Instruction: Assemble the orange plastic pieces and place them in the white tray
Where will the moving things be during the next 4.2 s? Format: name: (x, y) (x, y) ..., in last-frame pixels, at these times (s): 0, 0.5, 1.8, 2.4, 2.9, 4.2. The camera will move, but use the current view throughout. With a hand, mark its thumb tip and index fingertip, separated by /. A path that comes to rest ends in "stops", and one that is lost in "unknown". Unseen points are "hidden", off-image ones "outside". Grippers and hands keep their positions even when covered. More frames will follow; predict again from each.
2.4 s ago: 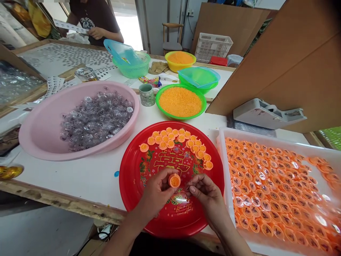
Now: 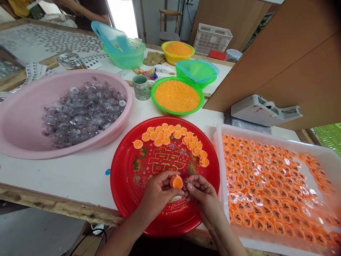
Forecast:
round orange plastic piece: (177, 183) (182, 186) (182, 185) (182, 183) (181, 184) (184, 190)
left hand: (185, 191)/(180, 176) (187, 195)/(186, 176) (186, 190)/(185, 179) (187, 189)/(184, 180) (186, 191)/(186, 184) (187, 196)/(186, 189)
right hand: (189, 185)/(189, 184) (186, 186)/(187, 186) (187, 188)/(188, 190) (189, 186)/(189, 187) (190, 188)/(189, 191) (191, 198)/(189, 187)

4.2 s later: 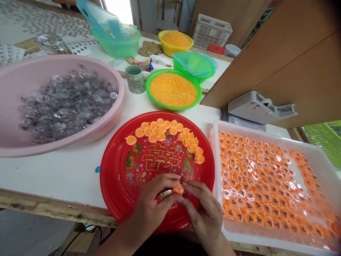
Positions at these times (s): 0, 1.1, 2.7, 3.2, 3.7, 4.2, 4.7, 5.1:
round orange plastic piece: (178, 189) (183, 190) (207, 172) hidden hidden hidden hidden hidden
round orange plastic piece: (131, 140) (131, 140) (131, 140) (131, 140) (134, 146) (143, 161) (152, 173) (159, 179)
left hand: (181, 196)/(180, 188) (184, 195)/(185, 180) unknown
right hand: (185, 196)/(184, 186) (186, 198)/(189, 188) (211, 174)/(211, 169) unknown

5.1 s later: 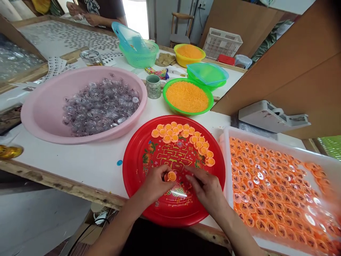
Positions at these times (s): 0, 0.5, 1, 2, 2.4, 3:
round orange plastic piece: (172, 176) (176, 181) (176, 179) (179, 175) (180, 174) (183, 177)
left hand: (175, 181)/(173, 179) (182, 188)/(178, 179) (179, 179)/(179, 171) (185, 179)/(181, 168) (185, 179)/(182, 169) (187, 182)/(186, 169)
right hand: (187, 177)/(180, 168) (181, 175)/(183, 179) (186, 177)/(186, 173) (192, 175)/(193, 170) (189, 175)/(191, 173) (187, 176)/(188, 176)

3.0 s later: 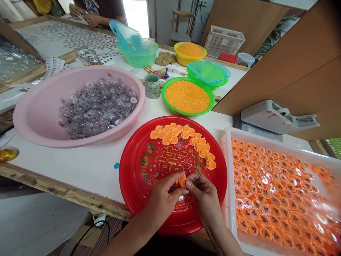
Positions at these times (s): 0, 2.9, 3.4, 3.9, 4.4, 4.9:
round orange plastic piece: (154, 135) (154, 135) (154, 135) (152, 154) (156, 175) (174, 178)

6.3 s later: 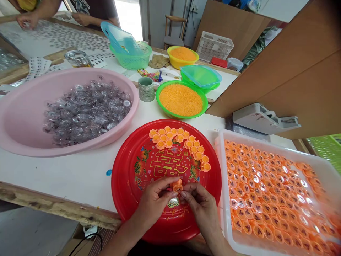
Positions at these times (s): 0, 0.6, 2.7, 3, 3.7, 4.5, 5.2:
round orange plastic piece: (160, 145) (160, 145) (160, 145) (160, 145) (161, 150) (167, 189) (169, 187)
left hand: (177, 193)/(180, 180) (182, 194)/(183, 187) (175, 154)/(179, 153) (171, 163)/(177, 155) (161, 153)/(161, 150) (177, 191)/(175, 182) (180, 191)/(177, 180)

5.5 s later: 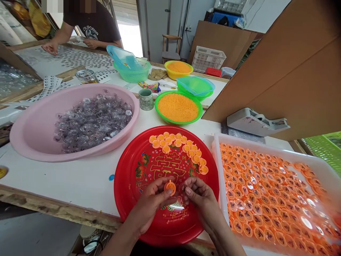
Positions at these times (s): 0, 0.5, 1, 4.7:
round orange plastic piece: (170, 188) (177, 196) (178, 192) hidden
left hand: (174, 188)/(174, 179) (179, 190)/(183, 187) (178, 187)/(181, 181) (146, 137)/(144, 139)
right hand: (185, 189)/(185, 187) (179, 194)/(180, 193) (180, 190)/(181, 191) (219, 184)/(214, 183)

